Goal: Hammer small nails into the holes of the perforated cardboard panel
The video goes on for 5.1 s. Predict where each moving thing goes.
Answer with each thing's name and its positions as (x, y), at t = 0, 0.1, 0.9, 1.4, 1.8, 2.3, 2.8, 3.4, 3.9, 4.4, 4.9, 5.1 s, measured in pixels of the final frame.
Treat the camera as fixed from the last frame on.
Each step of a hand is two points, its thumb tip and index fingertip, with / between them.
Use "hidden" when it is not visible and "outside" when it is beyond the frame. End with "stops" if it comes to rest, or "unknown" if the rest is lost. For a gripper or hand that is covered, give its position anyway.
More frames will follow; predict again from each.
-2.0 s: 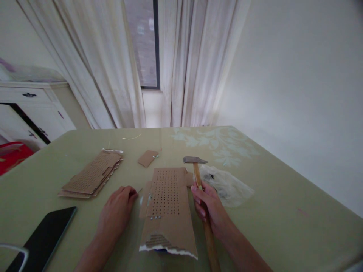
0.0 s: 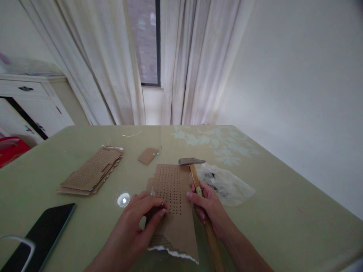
wooden-handled hammer: (198, 189) (197, 189) (197, 190) (208, 194) (204, 209) (214, 204) (200, 215) (201, 174) (206, 179) (202, 180) (194, 187) (193, 188)
small metal nail: (164, 206) (164, 206) (164, 207) (169, 209) (170, 208) (170, 210) hidden hidden (172, 219) stops
left hand: (162, 209)/(165, 212) (162, 209)/(165, 212) (163, 210)/(165, 215) (165, 210)/(169, 217) (165, 210)/(169, 218) (167, 210)/(170, 218) (172, 228)/(172, 206) (164, 200)/(145, 172) (151, 192)/(146, 175) (146, 192)/(151, 193) (139, 192)/(140, 195) (138, 191)/(139, 195)
right hand: (187, 192)/(193, 193) (185, 195)/(193, 193) (184, 193)/(191, 194) (206, 197)/(213, 209) (204, 215)/(210, 225) (209, 214)/(210, 223) (202, 223)/(206, 231) (198, 172)/(196, 178) (205, 175)/(200, 182) (200, 177)/(196, 185) (191, 183)/(188, 192) (191, 183)/(188, 193)

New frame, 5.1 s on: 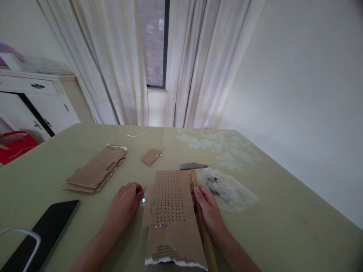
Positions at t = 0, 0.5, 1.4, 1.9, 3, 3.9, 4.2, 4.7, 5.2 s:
wooden-handled hammer: (196, 191) (199, 191) (199, 192) (198, 192) (225, 218) (207, 230) (207, 226) (202, 180) (205, 184)
small metal nail: (145, 190) (164, 205) (170, 218) (173, 218) (177, 217) hidden hidden (170, 225) (170, 225)
left hand: (141, 191)/(141, 195) (161, 206)/(160, 207) (169, 215)/(170, 221) (171, 219)/(173, 222) (174, 218)/(177, 223) (181, 238)/(184, 206) (181, 239)/(185, 205) (139, 190)/(139, 191) (141, 187)/(140, 191)
right hand: (195, 186)/(190, 196) (197, 184)/(192, 193) (197, 184)/(192, 194) (196, 184)/(191, 194) (228, 232)/(222, 229) (212, 239)/(211, 238) (211, 233)/(211, 236) (203, 176)/(197, 181) (205, 179)/(201, 187)

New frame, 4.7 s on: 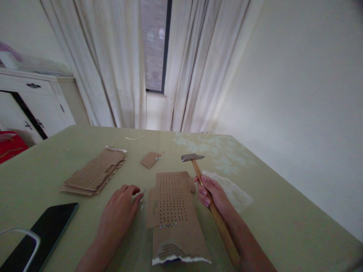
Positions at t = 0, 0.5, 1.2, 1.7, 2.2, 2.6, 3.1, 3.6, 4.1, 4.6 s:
wooden-handled hammer: (201, 181) (204, 185) (202, 188) (201, 188) (198, 191) (202, 188) (226, 209) (228, 217) (211, 229) (220, 208)
small metal nail: (144, 192) (144, 188) (173, 216) (175, 218) (176, 219) (179, 220) (183, 220) (184, 217) hidden hidden
left hand: (139, 192)/(139, 194) (141, 190)/(139, 193) (174, 217)/(174, 222) (174, 218)/(176, 222) (174, 219)/(178, 223) (176, 220)/(180, 225) (180, 218)/(184, 225) (180, 219)/(182, 227) (187, 236)/(185, 221) (179, 216)/(178, 203)
right hand: (202, 177)/(196, 183) (205, 180)/(200, 189) (203, 181)/(194, 188) (202, 182)/(193, 189) (199, 183)/(190, 191) (201, 182)/(193, 190) (229, 215)/(224, 217) (231, 227)/(221, 222) (220, 236)/(216, 238) (219, 213)/(216, 222)

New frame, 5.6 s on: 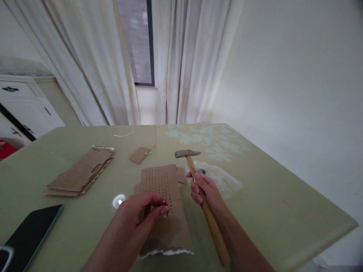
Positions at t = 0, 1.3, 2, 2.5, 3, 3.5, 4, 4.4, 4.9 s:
wooden-handled hammer: (195, 178) (195, 179) (194, 179) (211, 200) (218, 209) (210, 216) (205, 220) (197, 175) (200, 180)
small metal nail: (164, 203) (166, 205) (167, 206) (172, 210) (174, 211) (173, 210) (170, 214) (167, 218) (167, 218)
left hand: (166, 206)/(165, 212) (167, 207)/(170, 213) (167, 206)/(170, 210) (167, 209)/(174, 215) (170, 212)/(177, 215) (171, 215)/(175, 217) (180, 232)/(177, 206) (140, 167)/(143, 169) (150, 171)/(148, 172)
right hand: (195, 174)/(188, 177) (194, 175)/(187, 178) (194, 175)/(186, 178) (214, 205)/(209, 205) (221, 222)/(211, 210) (216, 228)/(210, 219) (208, 228)/(204, 223) (196, 174)/(190, 175) (201, 177)/(193, 178)

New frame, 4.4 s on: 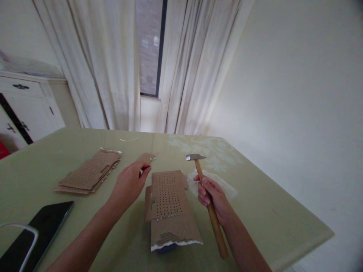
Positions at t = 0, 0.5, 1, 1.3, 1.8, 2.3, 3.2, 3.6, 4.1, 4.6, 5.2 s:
wooden-handled hammer: (201, 179) (203, 185) (202, 185) (201, 185) (201, 185) (202, 185) (231, 193) (229, 209) (227, 212) (229, 212) (221, 222)
left hand: (150, 170)/(151, 172) (155, 176)/(152, 177) (183, 211)/(187, 215) (182, 208)/(185, 214) (184, 210)/(186, 214) (184, 210)/(184, 213) (183, 210)/(184, 212) (182, 211)/(185, 213) (183, 214)/(186, 217) (183, 214)/(185, 218) (181, 217)/(180, 220)
right hand: (202, 178)/(195, 180) (204, 182)/(195, 184) (204, 182)/(195, 185) (203, 182)/(195, 186) (203, 183)/(195, 186) (203, 183)/(195, 186) (228, 193)/(223, 199) (232, 215)/(228, 216) (229, 218)/(226, 222) (229, 220)/(221, 218) (224, 230)/(217, 224)

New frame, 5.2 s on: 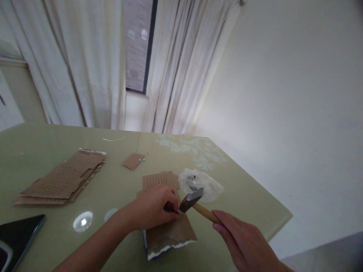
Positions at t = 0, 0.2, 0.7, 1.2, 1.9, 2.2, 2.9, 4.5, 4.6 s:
wooden-handled hammer: (213, 217) (215, 215) (208, 218) (207, 213) (212, 205) (205, 179) (190, 178) hidden (194, 220)
perforated cardboard panel: (163, 209) (163, 209) (163, 209) (163, 209) (163, 209) (163, 209) (163, 209) (159, 180) (159, 176)
left hand: (175, 217)/(174, 220) (175, 217)/(175, 219) (179, 236)/(179, 210) (177, 236)/(180, 201) (177, 229)/(181, 200) (176, 191)/(182, 188) (158, 176)/(158, 173) (145, 146)/(146, 148) (144, 144)/(144, 146)
right hand: (216, 224)/(209, 219) (219, 225)/(211, 216) (215, 226)/(207, 218) (213, 219)/(206, 217) (210, 210)/(204, 208) (203, 175)/(196, 176) (187, 175)/(183, 177) unknown

